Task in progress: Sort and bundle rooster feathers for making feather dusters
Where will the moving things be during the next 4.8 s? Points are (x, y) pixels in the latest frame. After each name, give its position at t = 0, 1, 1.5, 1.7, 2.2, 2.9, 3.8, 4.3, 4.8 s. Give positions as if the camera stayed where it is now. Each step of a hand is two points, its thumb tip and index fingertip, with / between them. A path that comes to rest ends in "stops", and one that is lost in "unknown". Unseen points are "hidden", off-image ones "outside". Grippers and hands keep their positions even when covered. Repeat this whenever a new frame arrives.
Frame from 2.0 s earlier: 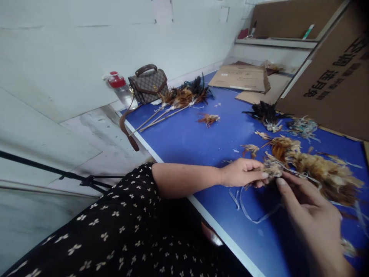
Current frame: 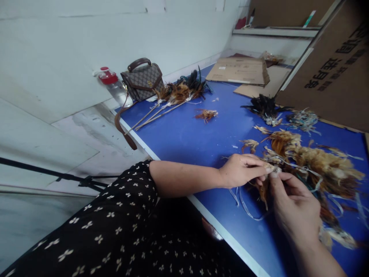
strung bunch of brown rooster feathers: (269, 177) (266, 178) (270, 178) (268, 177) (269, 178) (266, 177) (261, 160) (259, 159) (266, 172)
left hand: (284, 178)/(269, 176) (279, 179)/(266, 174) (278, 178)/(266, 178) (282, 176)/(262, 178) (281, 180)/(265, 177) (281, 175)/(266, 177) (266, 144)/(261, 148) (269, 145)/(262, 149) (277, 173)/(273, 169)
right hand: (270, 172)/(271, 177) (269, 172)/(270, 176) (279, 171)/(279, 179) unknown

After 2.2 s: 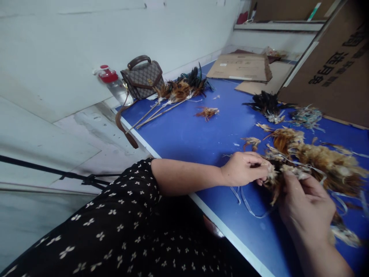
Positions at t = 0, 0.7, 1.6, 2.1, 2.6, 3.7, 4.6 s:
strung bunch of brown rooster feathers: (271, 175) (268, 175) (263, 158) (261, 157) (268, 170) (266, 175) (267, 175)
left hand: (284, 178)/(268, 175) (284, 172)/(268, 175) (268, 142)/(264, 146) (272, 142)/(264, 147) (280, 171)/(275, 167) (284, 172)/(273, 169) (284, 172)/(273, 169)
right hand: (283, 169)/(285, 176) (273, 171)/(275, 173) unknown

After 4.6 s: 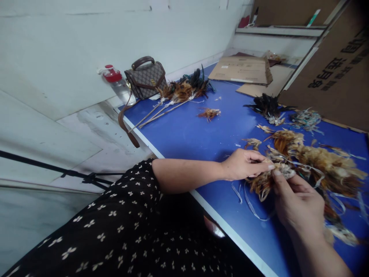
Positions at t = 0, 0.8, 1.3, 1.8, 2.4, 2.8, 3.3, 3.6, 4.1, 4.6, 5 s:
strung bunch of brown rooster feathers: (268, 175) (265, 159) (257, 144) (262, 151) (271, 161) (269, 170) (265, 167) (261, 171) (258, 173) stops
small tuft of brown feathers: hidden (290, 174) (222, 178) (221, 182) stops
left hand: (285, 172)/(274, 169) (268, 144)/(258, 151) (260, 134)/(258, 138) (269, 144)/(267, 143) (283, 166)/(267, 169) (283, 171)/(272, 176) (285, 160)/(270, 167) (285, 168)/(266, 170) (281, 169)/(262, 171) (278, 171)/(263, 171) (278, 168)/(263, 170)
right hand: (273, 169)/(272, 170) (284, 169)/(290, 184) (220, 177)/(227, 190) (264, 164)/(262, 157) unknown

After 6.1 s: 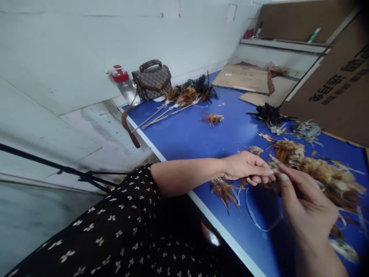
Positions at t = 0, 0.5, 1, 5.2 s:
strung bunch of brown rooster feathers: (271, 172) (270, 169) (274, 162) (257, 149)
white binding string: (261, 229) (261, 229) (272, 196) (342, 126)
left hand: (288, 180)/(272, 179) (284, 160)/(269, 164) (278, 152)/(269, 158) (253, 136)/(251, 144)
right hand: (279, 175)/(278, 168) (275, 180)/(276, 174) (266, 183)/(267, 184) (340, 147)/(356, 152)

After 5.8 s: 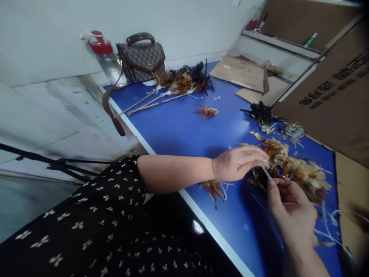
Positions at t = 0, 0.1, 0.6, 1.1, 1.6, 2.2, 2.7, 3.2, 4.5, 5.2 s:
strung bunch of brown rooster feathers: (262, 168) (263, 170) (258, 171) (257, 192) (256, 171) (259, 172) (259, 167) (261, 168) (253, 177) (248, 181)
white binding string: (268, 175) (266, 175) (266, 180) (265, 189) (256, 179) (258, 181) (256, 176) (257, 178) (257, 212) (257, 212)
left hand: (261, 163)/(263, 166) (262, 167)/(263, 171) (259, 172)/(250, 176) (255, 195)/(252, 198) (253, 173)/(249, 177) (263, 177)/(258, 177) (259, 169)/(254, 171) (269, 171)/(259, 171) (268, 170)/(259, 173) (265, 185)/(262, 175)
right hand: (266, 178)/(269, 182) (265, 179)/(267, 183) (268, 182)/(267, 185) (264, 183)/(263, 185) (254, 185)/(253, 184) (256, 179)/(253, 181) (253, 178)/(249, 182) (256, 181)/(255, 179) (267, 176)/(267, 173) (261, 177)/(260, 173)

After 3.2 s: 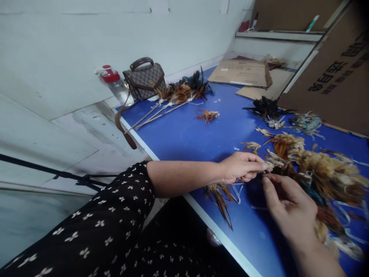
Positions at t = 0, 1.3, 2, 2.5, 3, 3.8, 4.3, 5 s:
strung bunch of brown rooster feathers: (269, 166) (263, 178) (257, 182) (260, 178) (262, 180) (262, 178) (269, 190) (263, 180)
white binding string: (263, 177) (268, 216) stops
left hand: (278, 169)/(268, 169) (277, 168)/(268, 172) (276, 185)/(273, 174) (280, 182)/(264, 180) (281, 173)/(266, 176) (274, 173)/(262, 175) (270, 192)/(267, 197) (284, 176)/(270, 175)
right hand: (265, 181)/(265, 179) (278, 174)/(280, 172) (271, 177)/(271, 172) (275, 176)/(270, 170) (266, 177)/(269, 178) (267, 184)/(264, 183) (275, 188)/(273, 191) (268, 181)/(267, 178)

